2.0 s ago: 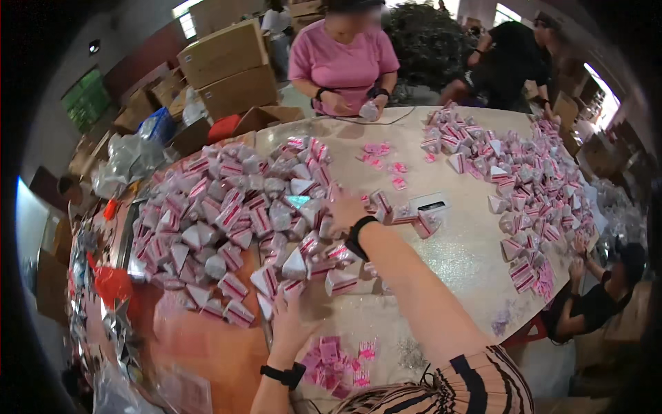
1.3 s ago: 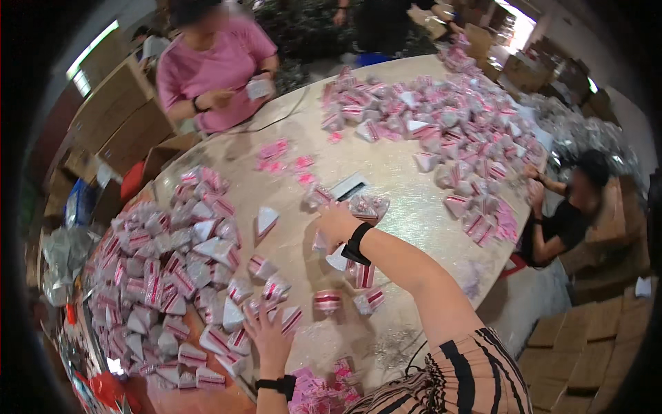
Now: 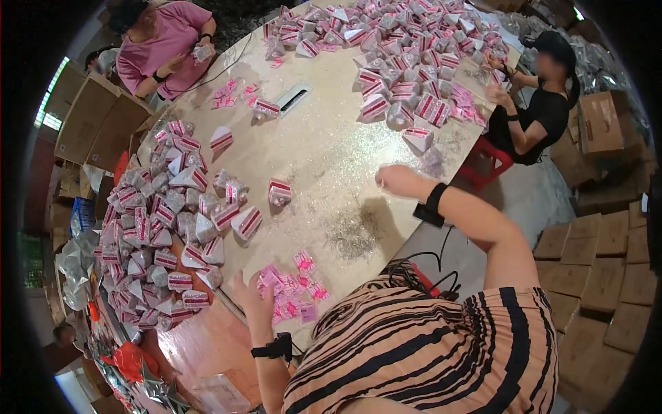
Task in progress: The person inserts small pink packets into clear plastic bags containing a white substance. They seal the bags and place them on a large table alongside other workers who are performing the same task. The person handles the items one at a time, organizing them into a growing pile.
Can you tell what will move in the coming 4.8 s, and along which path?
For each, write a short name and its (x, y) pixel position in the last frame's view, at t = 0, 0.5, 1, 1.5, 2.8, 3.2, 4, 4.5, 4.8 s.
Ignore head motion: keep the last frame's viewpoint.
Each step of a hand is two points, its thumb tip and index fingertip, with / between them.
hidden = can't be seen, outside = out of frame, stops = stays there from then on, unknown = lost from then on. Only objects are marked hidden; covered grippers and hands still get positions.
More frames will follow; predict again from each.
small pink tag: hidden hidden hidden (291, 253) (274, 256) (276, 256) (269, 266) (276, 263) (272, 269)
thin metallic string loop: hidden hidden hidden (361, 197) (284, 249) (285, 253) (276, 252) (280, 260) (275, 266)
left hand: (272, 286)/(258, 273) (297, 288)/(288, 272) (309, 261)/(294, 247) (309, 260)/(296, 245) (264, 255)/(262, 246) (263, 251)/(262, 242) (263, 265)/(265, 269) (272, 269)/(271, 270) (273, 276)/(268, 270)
right hand: (386, 186)/(381, 184) (371, 216)/(370, 210) (366, 209)/(367, 208) (367, 203)/(367, 203) (289, 246)/(290, 241) (288, 252)/(292, 250) (279, 248)/(277, 250) (273, 255)/(273, 258) (275, 261)/(275, 266)

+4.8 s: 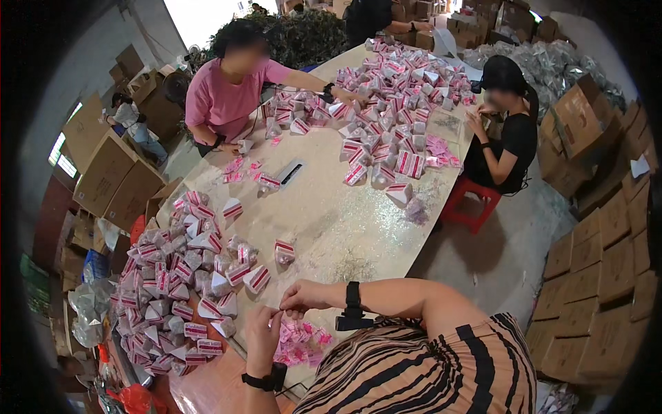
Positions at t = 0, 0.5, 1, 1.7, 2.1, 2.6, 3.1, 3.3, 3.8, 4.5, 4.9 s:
wrapped pink-striped cake slice ornament: (284, 252) (284, 252) (284, 252) (288, 258) (283, 254) (272, 265) (276, 265) (274, 266) (278, 272) (316, 273) hidden
small pink tag: (279, 313) (286, 315) (295, 316) hidden hidden hidden hidden hidden hidden hidden hidden
thin metallic string loop: (281, 309) (288, 312) (303, 292) (322, 266) (298, 254) (288, 269) (296, 251) (296, 251) (293, 274) hidden hidden
left hand: (280, 317)/(275, 312) (286, 319)/(283, 316) (293, 313)/(296, 316) (283, 260)/(284, 249) (275, 263)/(265, 257) (267, 274)/(254, 270) (274, 276)/(257, 270) (276, 277)/(258, 271) (276, 282)/(261, 276) (290, 307)/(275, 299) (306, 348)/(294, 326)
right hand: (282, 306)/(282, 311) (290, 314)/(293, 315) (303, 316)/(305, 311) (324, 269)/(325, 267) (303, 257)/(305, 254) (292, 271)/(294, 268) (299, 272)/(302, 270) (300, 275)/(302, 271) (295, 277)/(304, 278) (322, 257)/(326, 261) (342, 212)/(338, 203)

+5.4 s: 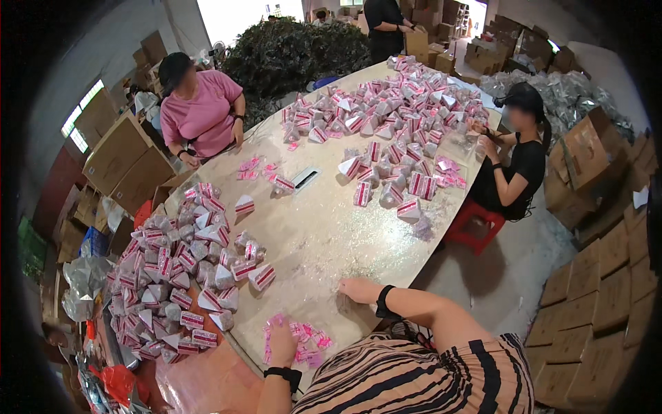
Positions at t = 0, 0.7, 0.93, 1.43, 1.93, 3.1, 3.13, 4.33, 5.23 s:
small pink tag: (277, 321) (283, 318) (271, 316) (280, 311) (295, 283) (284, 321) (278, 315) (287, 309) (295, 318)
thin metallic string loop: hidden hidden hidden (349, 267) (342, 248) (304, 271) (305, 272) (291, 305) (301, 297)
left hand: (296, 336)/(288, 318) (290, 325)/(278, 313) (281, 321)/(267, 310) (279, 303)/(277, 293) (285, 279)/(291, 269) (279, 313)/(277, 302) (283, 315)/(278, 306) (286, 317)/(286, 301) (294, 315)/(296, 318)
right hand: (348, 293)/(345, 290) (353, 284)/(352, 283) (354, 283)/(350, 281) (355, 275)/(352, 274) (342, 243)/(343, 244) (308, 264)/(308, 264) (309, 265)/(308, 265) (292, 310)/(293, 313) (303, 315)/(303, 313)

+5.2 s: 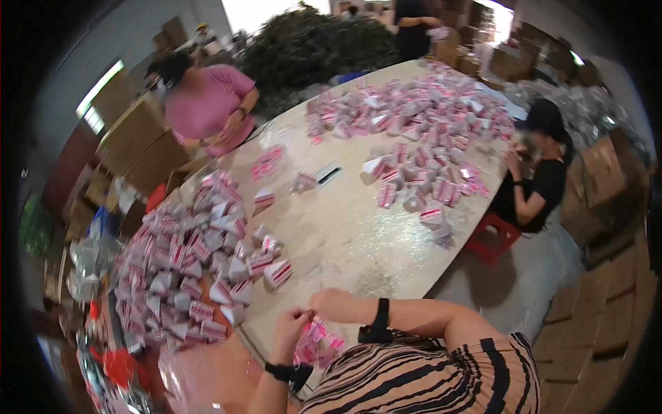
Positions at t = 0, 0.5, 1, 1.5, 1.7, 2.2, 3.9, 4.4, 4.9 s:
wrapped pink-striped cake slice ornament: (277, 272) (281, 271) (284, 274) (305, 262) (305, 263) (304, 263) (300, 270) (301, 273) (306, 282)
small pink tag: (311, 316) hidden hidden hidden hidden hidden hidden (324, 248) hidden
thin metallic string loop: (321, 296) (327, 292) (331, 272) (320, 256) (326, 238) (319, 255) (324, 241) (315, 265) (319, 274)
left hand: (311, 312)/(312, 316) (283, 279)/(277, 262) (286, 281)/(276, 267) (291, 267)/(292, 258) (293, 269)/(292, 260) (299, 270)/(293, 259) (306, 275)/(291, 267) (305, 279)/(295, 273) (300, 286)/(292, 280)
right hand: (320, 314)/(320, 311) (329, 295)/(328, 292) (334, 275)/(334, 272) (326, 261)/(326, 258) (324, 266)/(324, 262) (325, 266)/(327, 264) (326, 269)/(327, 265) (322, 278)/(323, 276) (322, 280)/(326, 281)

